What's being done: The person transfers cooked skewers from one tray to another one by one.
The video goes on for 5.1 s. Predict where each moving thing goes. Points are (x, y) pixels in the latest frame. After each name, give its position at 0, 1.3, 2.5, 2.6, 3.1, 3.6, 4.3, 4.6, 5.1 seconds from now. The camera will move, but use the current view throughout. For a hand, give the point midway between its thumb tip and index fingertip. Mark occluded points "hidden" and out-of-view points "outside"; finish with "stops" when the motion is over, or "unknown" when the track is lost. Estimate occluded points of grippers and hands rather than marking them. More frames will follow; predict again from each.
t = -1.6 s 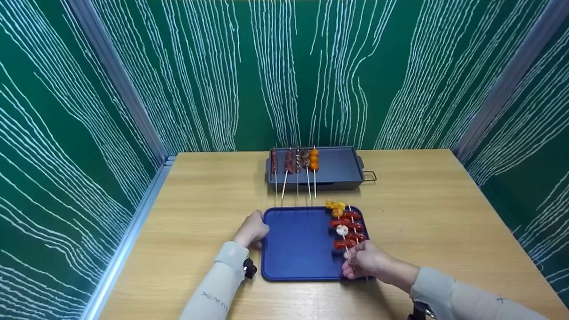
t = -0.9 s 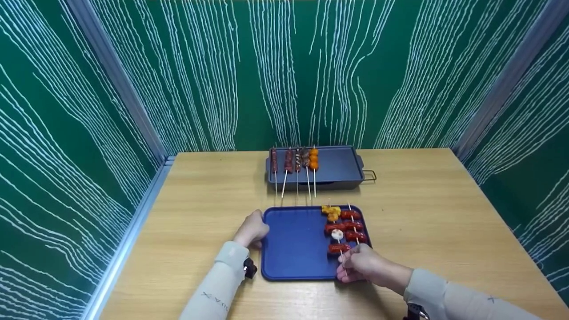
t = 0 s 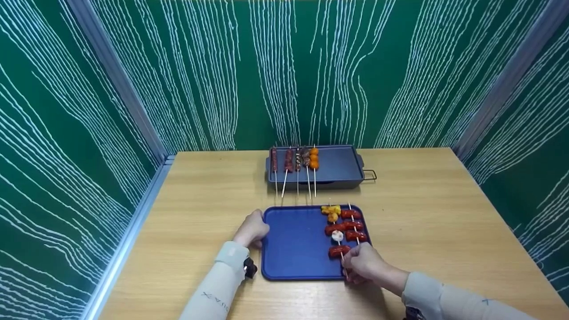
right hand: (353, 263) (357, 259) (350, 230) (349, 227) (345, 216) (340, 204) (335, 189) (334, 186) (332, 183)

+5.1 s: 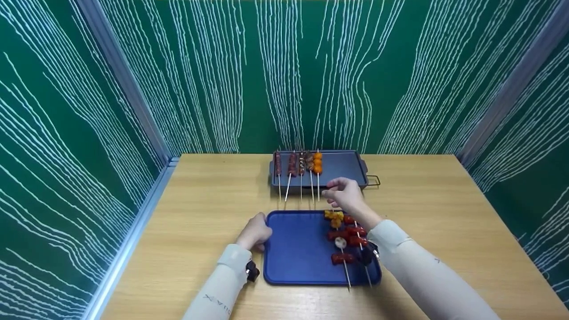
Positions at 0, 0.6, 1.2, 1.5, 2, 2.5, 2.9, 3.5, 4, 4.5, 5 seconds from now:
skewer with three orange balls: (318, 170) (318, 170) (318, 170) (318, 170) (318, 169) (318, 169) (319, 169) (321, 168) (322, 164) (321, 161) (324, 159)

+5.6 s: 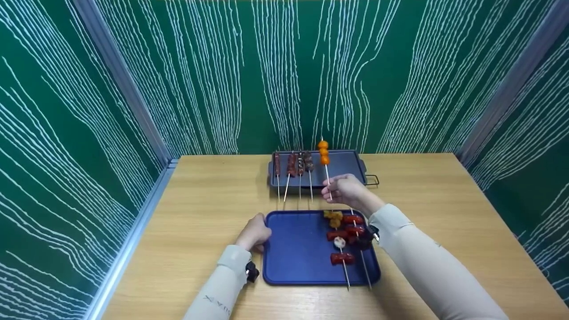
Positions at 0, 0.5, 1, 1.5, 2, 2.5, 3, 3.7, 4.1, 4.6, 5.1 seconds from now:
skewer with three orange balls: (325, 161) (326, 162) (328, 166) (327, 174) (329, 182) (327, 191) (328, 200) (327, 214) (324, 221) (323, 228) (321, 232)
right hand: (336, 185) (338, 190) (340, 195) (341, 203) (342, 214) (340, 223) (341, 233) (341, 245) (340, 252) (338, 258) (337, 262)

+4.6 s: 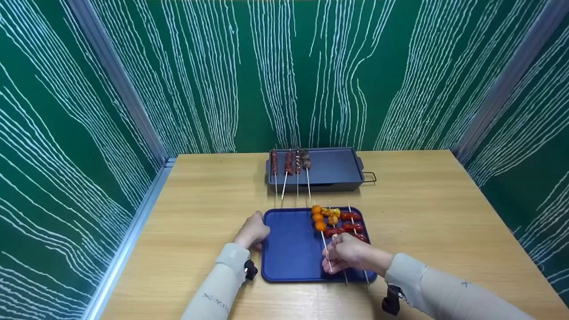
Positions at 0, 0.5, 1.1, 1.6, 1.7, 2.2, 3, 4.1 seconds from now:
right hand: (335, 255) (334, 259) (336, 264) (337, 265) (337, 264) (339, 245) (332, 207) (326, 188)

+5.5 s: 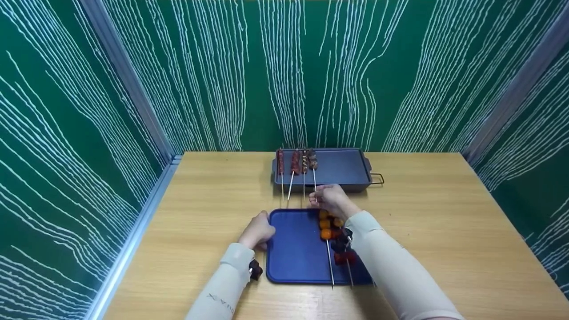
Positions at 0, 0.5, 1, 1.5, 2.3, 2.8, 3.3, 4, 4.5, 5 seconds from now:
skewer with brown meat chunks: (314, 166) (312, 166) (315, 162) (316, 160) (318, 164) (318, 170) (320, 176) (319, 196) (318, 206) (318, 215)
right hand: (324, 191) (324, 190) (325, 189) (325, 190) (329, 196) (329, 204) (334, 214) (333, 234) (332, 245) (332, 253)

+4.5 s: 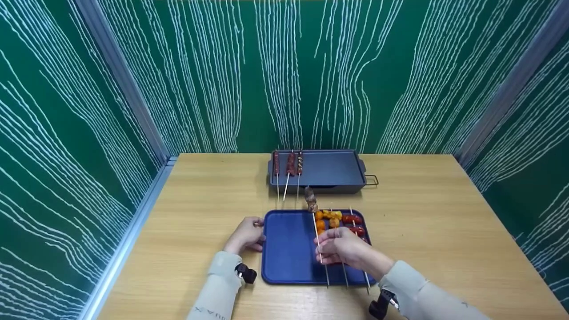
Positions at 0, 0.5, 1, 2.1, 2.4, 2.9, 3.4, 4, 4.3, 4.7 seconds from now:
skewer with brown meat chunks: (313, 207) (313, 215) (312, 227) (310, 231) stops
right hand: (327, 245) (326, 253) (326, 263) (324, 270) (326, 270) (327, 272) (329, 272) (338, 255) (350, 241) (367, 232)

